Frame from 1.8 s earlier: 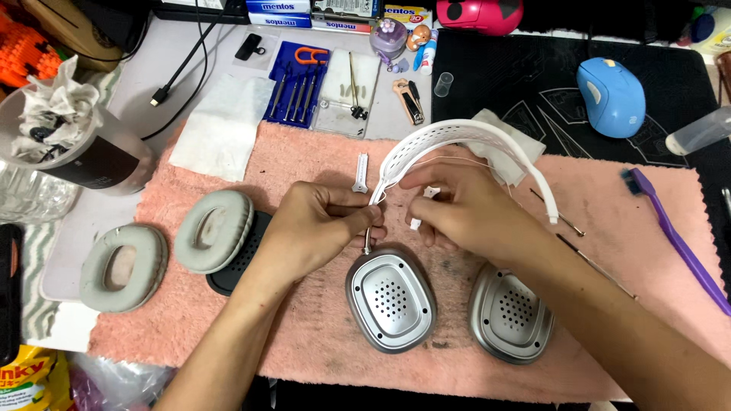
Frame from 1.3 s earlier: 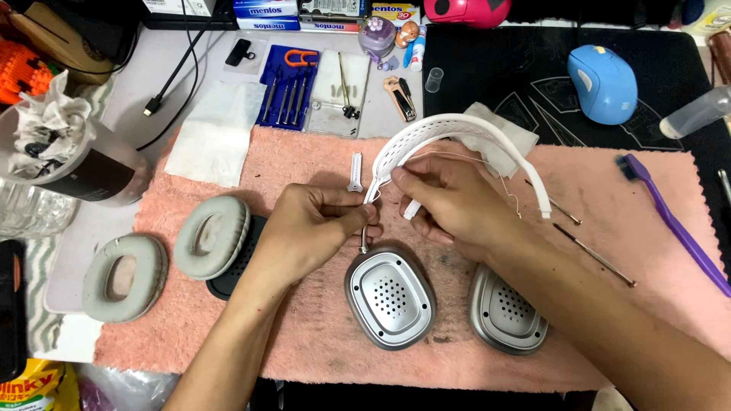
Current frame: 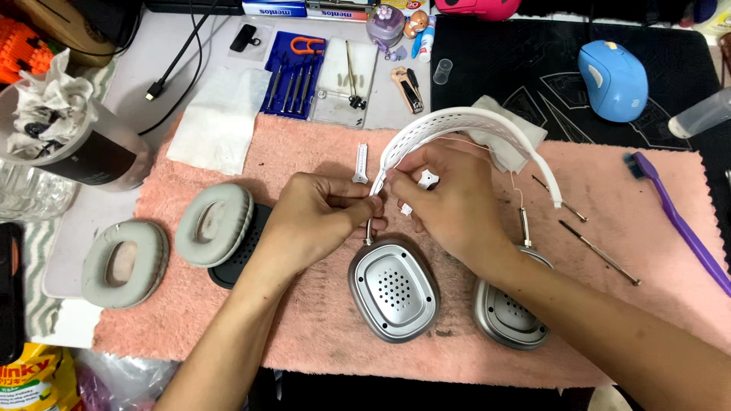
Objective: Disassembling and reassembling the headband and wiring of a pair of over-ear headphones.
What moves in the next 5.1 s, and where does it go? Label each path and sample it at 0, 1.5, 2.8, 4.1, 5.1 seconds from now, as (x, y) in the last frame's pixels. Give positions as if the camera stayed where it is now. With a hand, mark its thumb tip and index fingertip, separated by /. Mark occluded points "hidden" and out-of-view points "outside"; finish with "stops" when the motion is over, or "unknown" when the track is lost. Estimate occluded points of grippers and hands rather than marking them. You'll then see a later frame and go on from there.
white headphone headband: (468, 119) (464, 115) (465, 121) (459, 124) (460, 135)
small white plastic headband cover: (418, 193) (403, 193) (388, 179) (385, 186) (386, 187)
right hand: (394, 168)/(396, 164) (400, 202)/(399, 168) (391, 192)/(406, 157) (383, 186)/(402, 169) (404, 163)/(403, 167)

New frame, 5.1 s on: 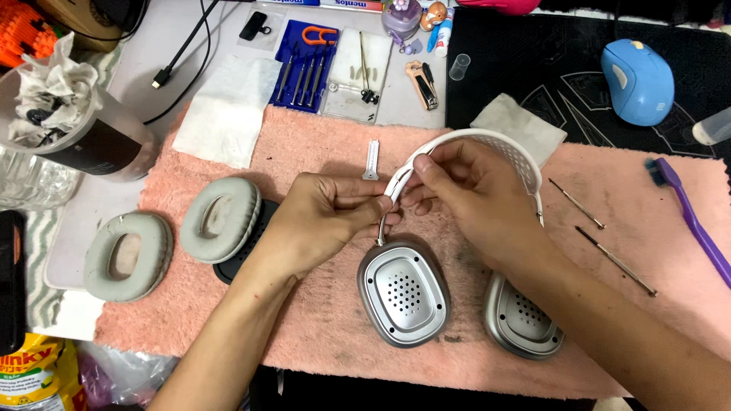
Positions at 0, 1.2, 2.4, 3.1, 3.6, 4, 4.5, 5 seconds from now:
left hand: (390, 207)/(399, 194) (387, 209)/(391, 197) (389, 210)/(399, 197) (389, 210)/(401, 197) (392, 206)/(411, 184) (394, 207)/(408, 196) (400, 210)/(410, 177) (399, 204)/(410, 177)
right hand: (419, 163)/(417, 167) (427, 156)/(425, 162) (409, 184)/(428, 170) (424, 167)/(423, 172) (435, 160)/(431, 163) (435, 165)/(438, 165) (436, 164)/(433, 162) (411, 185)/(426, 165)

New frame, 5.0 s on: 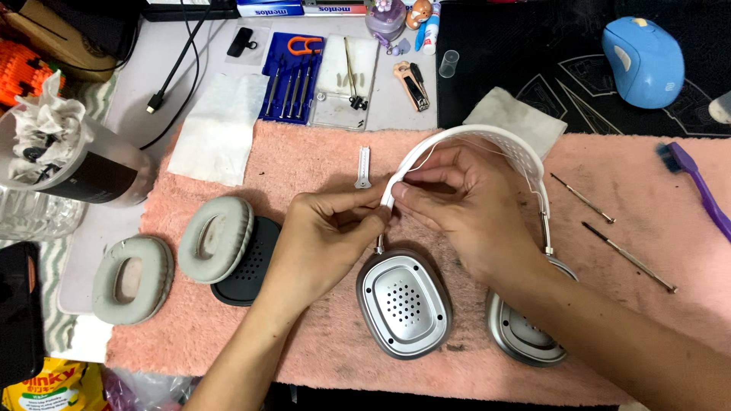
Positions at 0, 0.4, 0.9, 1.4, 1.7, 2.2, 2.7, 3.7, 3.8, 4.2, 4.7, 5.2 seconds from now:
white headphone headband: (480, 134) (480, 128) (480, 124) (474, 126) (471, 130) (472, 131) (471, 134) (467, 151) (467, 151) (472, 145) (463, 140) (470, 139)
small white plastic headband cover: (392, 195) (392, 196) (391, 203) (391, 206) (390, 207) (389, 201) (386, 196) (387, 200) (386, 200) (386, 199) (378, 200) (376, 200)
left hand: (388, 213)/(398, 184) (389, 214)/(398, 183) (377, 205)/(394, 189) (386, 211)/(395, 192) (386, 208)/(395, 194) (387, 209)/(395, 196) (388, 214)/(392, 190) (388, 213)/(396, 194) (387, 213)/(396, 198) (387, 212)/(394, 201) (376, 212)/(387, 203) (376, 213)/(385, 200)
right hand: (399, 193)/(414, 170) (400, 192)/(419, 166) (397, 192)/(410, 168) (401, 194)/(418, 168) (400, 196)/(416, 168) (398, 197)/(412, 175) (420, 165)/(403, 173) (405, 211)/(389, 206) (403, 206)/(392, 215) (399, 201)/(385, 204) (438, 195)/(432, 175) (407, 177)/(434, 190)

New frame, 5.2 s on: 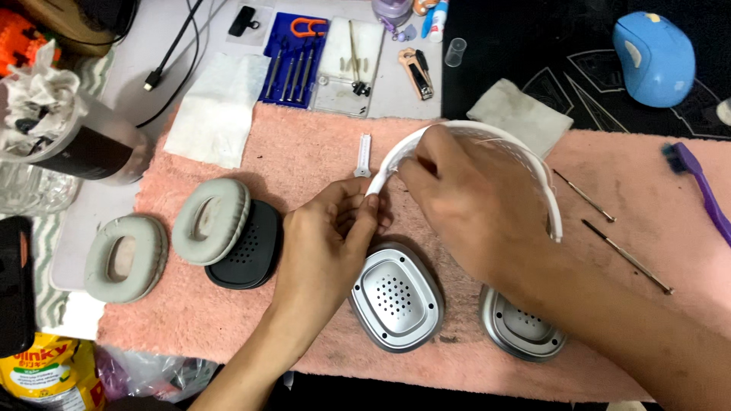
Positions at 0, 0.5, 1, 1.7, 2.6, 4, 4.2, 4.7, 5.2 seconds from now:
white headphone headband: (474, 129) (464, 128) (460, 137) (458, 144) (447, 152) (460, 154) (458, 156) (460, 158) (460, 162)
small white plastic headband cover: (376, 187) (368, 190) (370, 193) (373, 192) (365, 207) (376, 205) stops
silver headphone ear cup: (395, 297) (390, 299) (388, 299) (388, 299) (386, 307) stops
left hand: (375, 200)/(385, 188) (368, 206)/(376, 194) (369, 206)/(380, 192) (369, 206)/(380, 186) (374, 212)/(368, 210) (359, 248)/(375, 243) (357, 253)/(368, 192) (367, 229)/(370, 253) (371, 229)/(379, 248)
right hand: (408, 165)/(435, 180) (401, 170)/(405, 173) (400, 176)/(405, 174) (404, 171)/(371, 168) (382, 173)/(409, 198) (420, 171)/(394, 195) (416, 170)/(407, 199) (408, 172)/(417, 201) (403, 190)/(409, 203)

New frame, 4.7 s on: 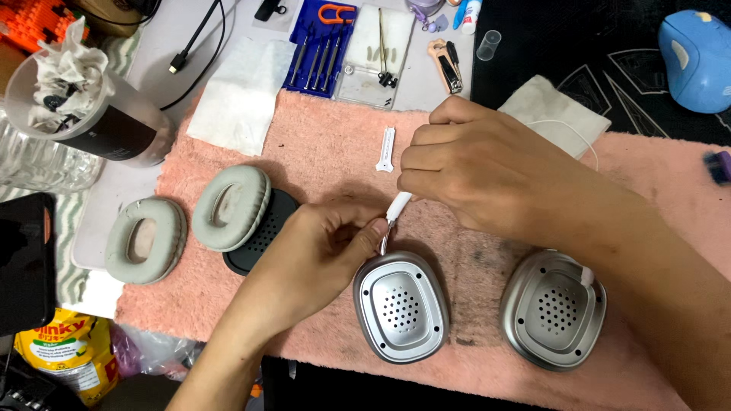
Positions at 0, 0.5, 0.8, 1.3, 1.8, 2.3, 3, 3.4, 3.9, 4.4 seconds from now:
white headphone headband: (491, 158) (490, 162) (492, 166) (487, 165) (491, 172) (492, 169) (522, 159) (535, 156) (545, 166) (541, 167)
small white plastic headband cover: (397, 207) (398, 207) (400, 207) (393, 213) (394, 218) (394, 222) (412, 205) (417, 196) (425, 206) (422, 207)
silver headphone ear cup: (401, 308) (402, 309) (404, 308) (398, 313) (402, 316) (403, 320) (410, 323) (414, 326) (412, 327) (405, 327)
left hand: (388, 227)/(390, 251) (392, 227)/(398, 246) (394, 225)/(399, 243) (389, 233)/(416, 241) (396, 232)/(410, 247) (402, 236)/(404, 255) (418, 226)/(411, 226) (448, 191)/(445, 183) (451, 201)/(462, 215) (448, 201)/(462, 214)
right hand: (434, 169)/(441, 201) (428, 188)/(434, 203) (444, 177)/(442, 202) (418, 189)/(406, 199) (401, 204)/(419, 209) (416, 196)/(407, 213) (479, 185)/(446, 175) (461, 158)/(454, 175) (481, 172)/(493, 199) (469, 172)/(460, 186)

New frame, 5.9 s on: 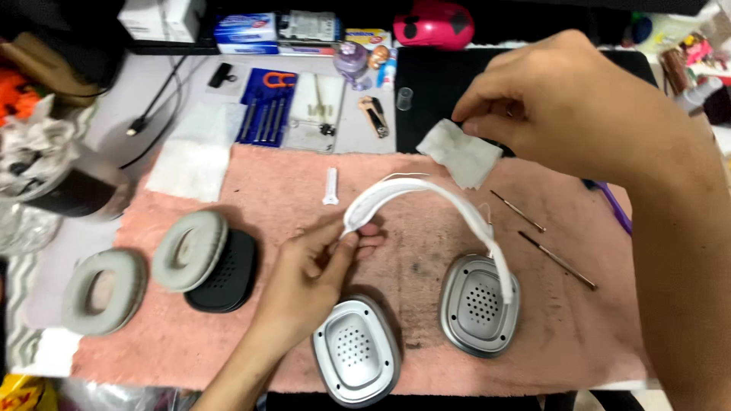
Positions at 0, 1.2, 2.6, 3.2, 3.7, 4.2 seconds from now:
white headphone headband: (425, 187) (415, 167) (412, 170) (401, 171) (407, 178) (404, 177)
silver headphone ear cup: (355, 351) (357, 349) (354, 340) (343, 344) (341, 343) (337, 342)
left hand: (358, 238)/(379, 226) (346, 233)/(367, 225) (347, 226)/(365, 221) (337, 229)/(358, 223) (338, 235)/(357, 221) (334, 234)/(355, 217)
right hand: (478, 122)/(462, 124) (337, 147)/(331, 150) (465, 365)/(489, 266) (454, 346)/(438, 273) (334, 131)/(334, 131) (325, 155)/(320, 157)

